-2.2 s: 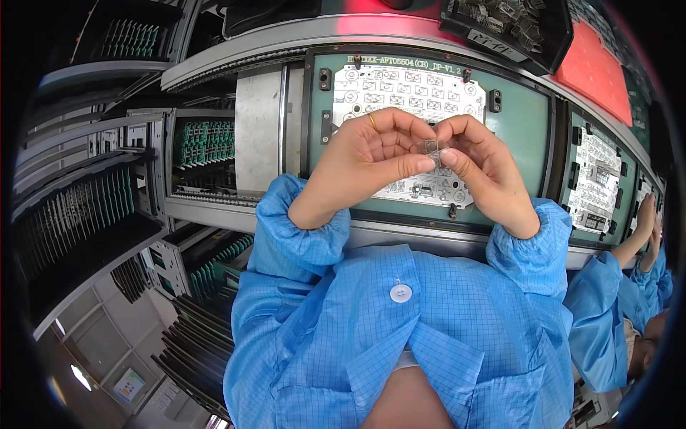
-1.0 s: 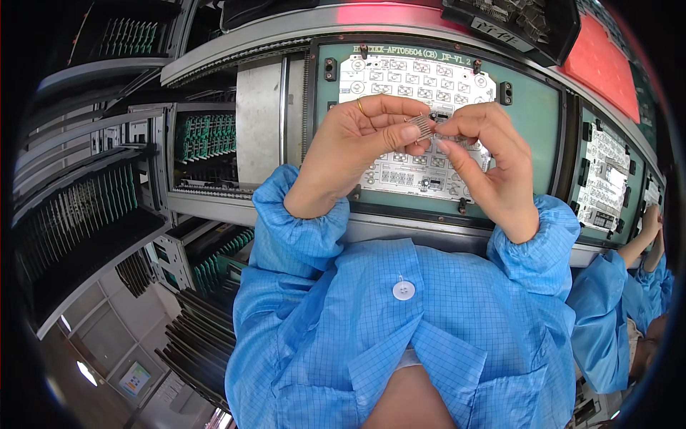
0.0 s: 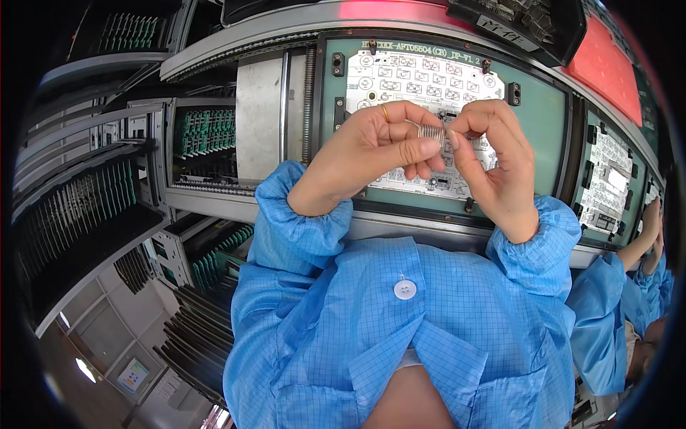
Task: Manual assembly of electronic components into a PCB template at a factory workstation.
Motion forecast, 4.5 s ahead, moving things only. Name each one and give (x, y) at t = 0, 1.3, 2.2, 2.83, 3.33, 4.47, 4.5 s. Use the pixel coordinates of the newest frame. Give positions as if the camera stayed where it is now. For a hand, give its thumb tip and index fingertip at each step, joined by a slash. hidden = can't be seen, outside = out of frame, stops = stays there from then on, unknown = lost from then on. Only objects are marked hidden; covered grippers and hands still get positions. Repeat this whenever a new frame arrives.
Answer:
small metal coil spring: hidden (429, 130) (477, 136) (419, 88) (419, 87) (443, 86) (443, 86)
small metal coil spring: (433, 135) (481, 113) (488, 144) (513, 132) (514, 132) (460, 89) (460, 89)
left hand: (430, 138)/(439, 130) (428, 137)/(431, 134) (479, 148)/(480, 129) (424, 97)/(429, 80) (425, 94)/(436, 81) (401, 145)/(415, 125) (401, 142)/(412, 122)
right hand: (456, 136)/(458, 126) (481, 119)/(483, 114) (490, 163)/(497, 141) (519, 147)/(523, 124) (521, 144)/(526, 122) (463, 96)/(448, 66) (463, 96)/(448, 67)

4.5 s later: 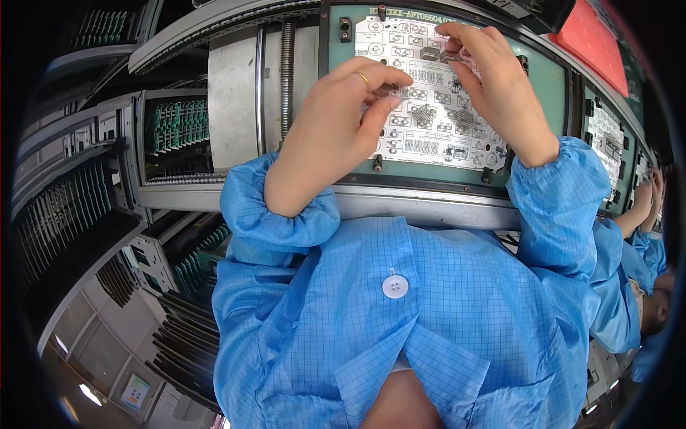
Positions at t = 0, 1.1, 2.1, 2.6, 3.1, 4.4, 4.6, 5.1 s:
small metal coil spring: (451, 56) (473, 62) stops
small metal coil spring: (463, 120) (476, 62) (493, 68) stops
small metal coil spring: (394, 93) (435, 134) (391, 108) (421, 116) (450, 126) stops
small metal coil spring: (423, 116) hidden (468, 108) (533, 113) (522, 121) (468, 128) (468, 126) (476, 130)
left hand: (393, 110)/(405, 87) (425, 144)/(441, 125) (389, 121)/(398, 97) (432, 136)/(448, 118) (434, 130)/(446, 108) unknown
right hand: (457, 61)/(441, 29) (481, 69)/(473, 49) (463, 126)/(454, 97) (531, 121)/(525, 94) (521, 123)/(501, 109) (475, 143)/(471, 125) (479, 142)/(478, 120) outside

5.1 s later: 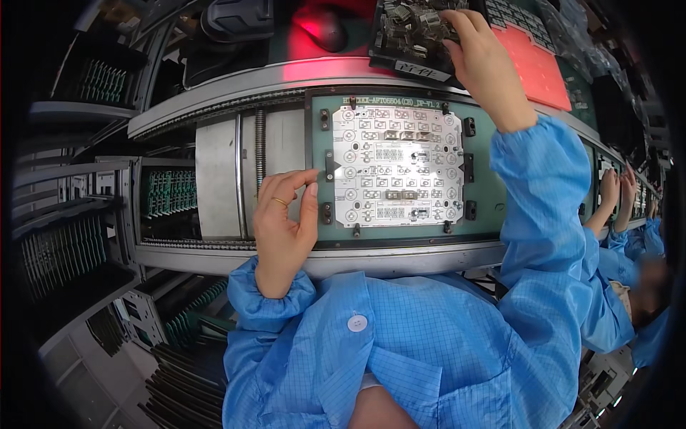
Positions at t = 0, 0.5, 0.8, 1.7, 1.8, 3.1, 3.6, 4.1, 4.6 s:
tangled bunch of metal springs: hidden (450, 8) (455, 26) (415, 148) (417, 147) (412, 174) (413, 169) (419, 174) (411, 177)
left hand: (311, 187)/(312, 174) (336, 180)/(338, 166) (354, 165)/(353, 145) (395, 156)/(404, 150) (395, 154)/(405, 150) (417, 174)/(413, 168) (392, 153)/(407, 168) (404, 159)/(410, 166) (404, 164)/(405, 181)
right hand: (444, 37)/(442, 20) (458, 15)/(459, 7) (456, 23)/(455, 11) (427, 146)/(424, 126) (428, 146)/(425, 127) (425, 166)/(412, 155) (433, 166)/(422, 153) (428, 170)/(417, 156) (430, 183)/(421, 181)

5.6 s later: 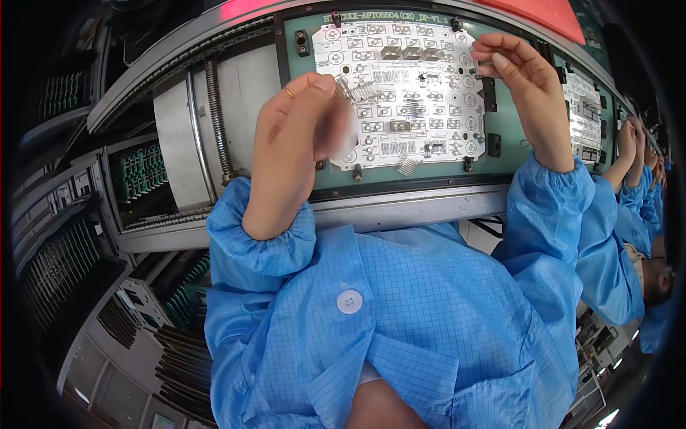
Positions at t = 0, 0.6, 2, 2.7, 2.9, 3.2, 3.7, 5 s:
small metal coil spring: (406, 166) (406, 166) (406, 166) (406, 166) (406, 166) (406, 166) (406, 166) (452, 127)
small metal coil spring: (482, 58) (451, 55) (455, 61) (455, 61) (455, 61) hidden hidden hidden
right hand: (492, 56)/(478, 40) (464, 64)/(453, 36) (489, 75)/(474, 28) (436, 116)/(431, 93) (445, 120)/(436, 102) (449, 134)/(440, 121) (446, 132)/(435, 117) (464, 131)/(464, 110)

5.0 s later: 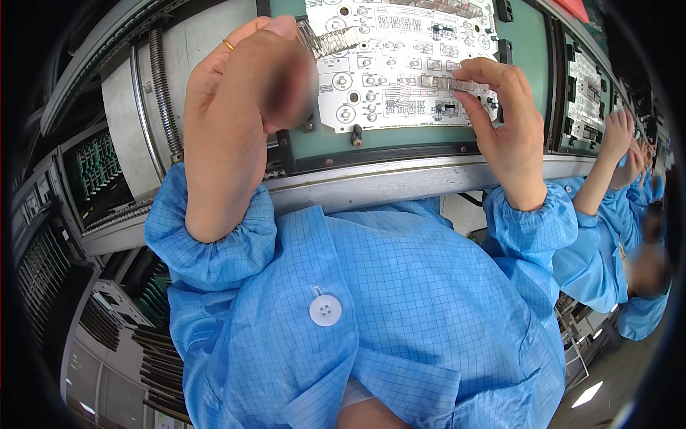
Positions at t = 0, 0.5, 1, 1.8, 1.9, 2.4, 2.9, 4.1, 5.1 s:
small metal coil spring: (396, 101) (402, 105) (456, 83) (490, 68) (493, 65) (418, 81) (419, 78) (425, 80) (425, 80)
tangled bunch of metal springs: (328, 40) (326, 38) (328, 43) (330, 44) (332, 45) (332, 46) (330, 28) (272, 40) hidden
small metal coil spring: hidden hidden hidden hidden hidden hidden hidden (511, 87) (493, 90)
left hand: (266, 20)/(299, 68) (260, 21)/(300, 64) (262, 25)/(305, 66) (264, 27)/(306, 64) (265, 27)/(306, 63) (275, 29)/(308, 70) (258, 24)/(306, 59) (222, 31)/(284, 39) outside
right hand: (463, 93)/(467, 67) (418, 112)/(404, 83) (453, 95)/(451, 63) (496, 87)/(479, 51) (495, 79)/(480, 53) (438, 95)/(432, 72) (435, 88)/(429, 65) (514, 101)/(508, 74) (489, 97)/(489, 65)

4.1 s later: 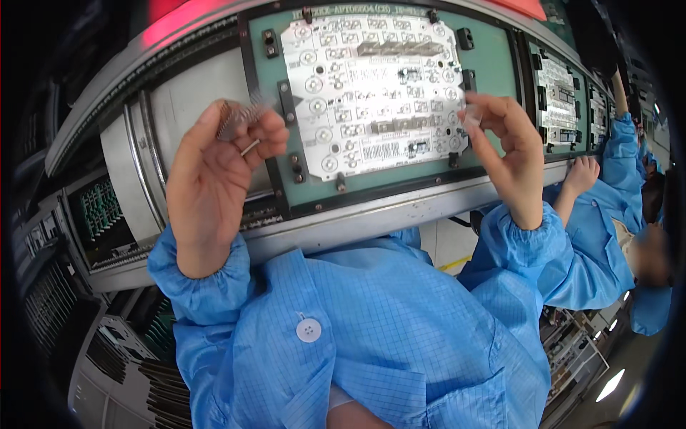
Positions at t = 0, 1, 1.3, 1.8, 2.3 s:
small metal coil spring: (471, 116) (450, 125) (452, 126) (452, 126) hidden
left hand: (199, 113)/(250, 117) (204, 70)/(216, 57) (202, 127)/(212, 103) (249, 149)/(270, 113) (182, 337)/(150, 346)
right hand: (476, 129)/(468, 104) (450, 130)/(443, 102) (456, 130)/(448, 97) (345, 249)/(335, 239) (354, 188)/(329, 176)

